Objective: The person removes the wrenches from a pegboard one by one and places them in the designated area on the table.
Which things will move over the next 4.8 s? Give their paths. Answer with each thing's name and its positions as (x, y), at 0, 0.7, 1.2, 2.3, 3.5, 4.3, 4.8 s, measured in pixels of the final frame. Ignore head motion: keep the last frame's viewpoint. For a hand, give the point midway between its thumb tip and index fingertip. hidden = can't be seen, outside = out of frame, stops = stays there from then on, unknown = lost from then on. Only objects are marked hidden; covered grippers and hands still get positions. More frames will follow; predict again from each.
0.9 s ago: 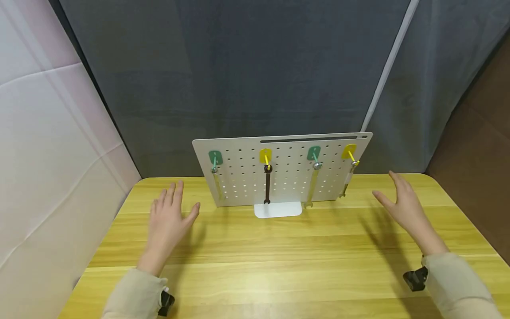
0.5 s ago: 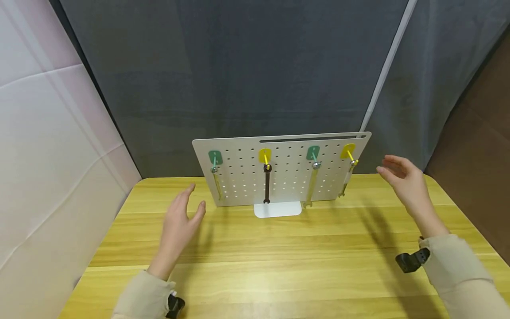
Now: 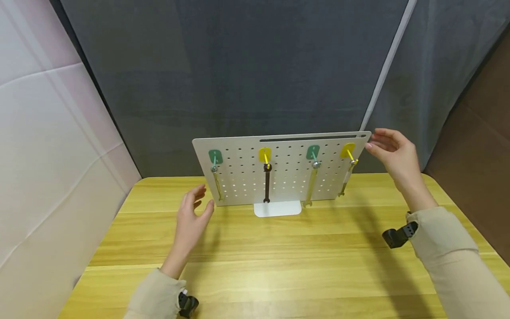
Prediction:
small silver wrench: (218, 183) (218, 183) (218, 182) (221, 195) (216, 200) (198, 220) (192, 231)
left hand: (198, 193) (204, 192) (210, 192) (212, 197) (210, 204) (190, 220) (183, 231)

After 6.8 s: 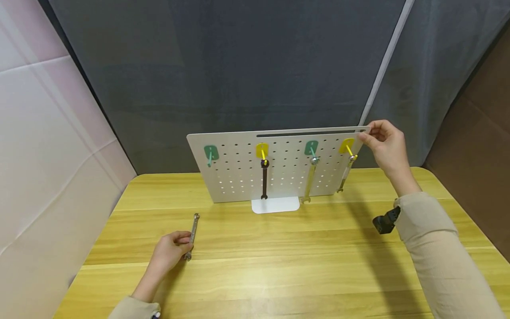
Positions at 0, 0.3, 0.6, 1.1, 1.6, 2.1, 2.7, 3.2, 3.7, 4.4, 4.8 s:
purple wrench: (265, 180) (265, 180) (265, 180) (265, 180) (265, 180) (265, 180) (268, 184) (271, 190) (271, 195) stops
left hand: (181, 240) (180, 240) (180, 240) (180, 236) (214, 211) (245, 195) (257, 193) stops

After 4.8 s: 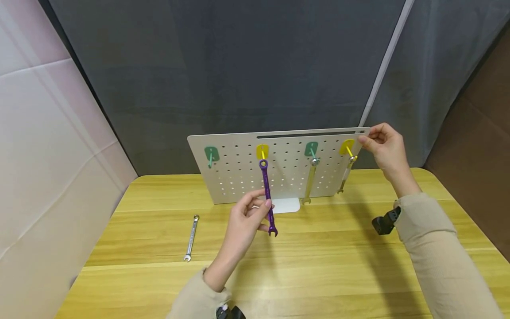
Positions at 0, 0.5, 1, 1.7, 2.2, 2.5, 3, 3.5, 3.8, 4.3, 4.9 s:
purple wrench: (268, 198) (266, 215) (257, 232) (248, 240) stops
left hand: (260, 197) (257, 213) (248, 229) (237, 241) (234, 243) (233, 244) (234, 244) (235, 245) (236, 244) (255, 221) (274, 199)

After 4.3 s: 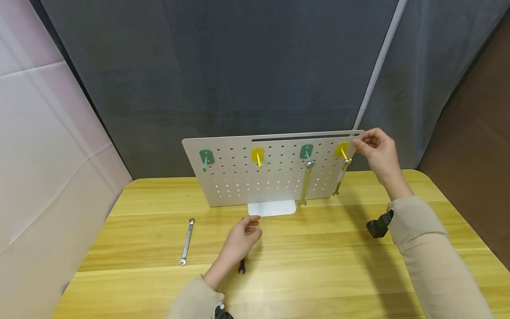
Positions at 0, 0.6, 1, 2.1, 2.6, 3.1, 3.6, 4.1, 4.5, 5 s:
large silver wrench: (305, 184) (305, 184) (305, 184) (311, 197) (312, 202) (314, 204) (317, 201) (313, 218) (309, 233) (295, 244)
left hand: (251, 224) (270, 201) (284, 196) (299, 199) (301, 202) (304, 202) (306, 200) (303, 215) (299, 231) (286, 241)

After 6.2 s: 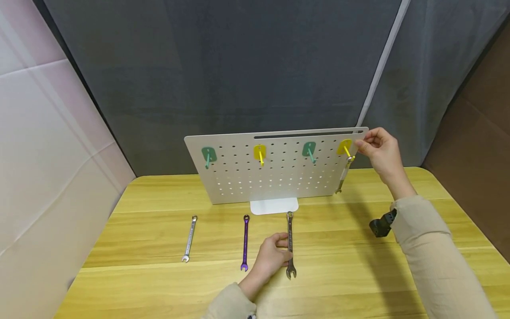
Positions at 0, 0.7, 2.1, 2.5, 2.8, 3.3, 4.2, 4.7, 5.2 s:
silver wrench with white label: (344, 175) (344, 175) (344, 175) (344, 175) (344, 175) (347, 178) (349, 186) (353, 185) (353, 192)
left hand: (280, 244) (280, 246) (311, 201) (323, 190) (327, 187) (331, 189) (337, 191) (342, 188) (343, 198)

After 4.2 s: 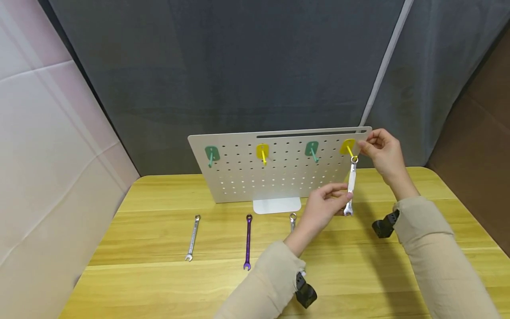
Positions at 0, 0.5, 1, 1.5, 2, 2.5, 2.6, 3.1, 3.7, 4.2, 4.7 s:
silver wrench with white label: (351, 186) (355, 185) (356, 192) (344, 216) (329, 235) (324, 244) (323, 245) (325, 247) stops
left hand: (340, 190) (345, 188) (345, 197) (333, 220) (319, 242) (313, 252) stops

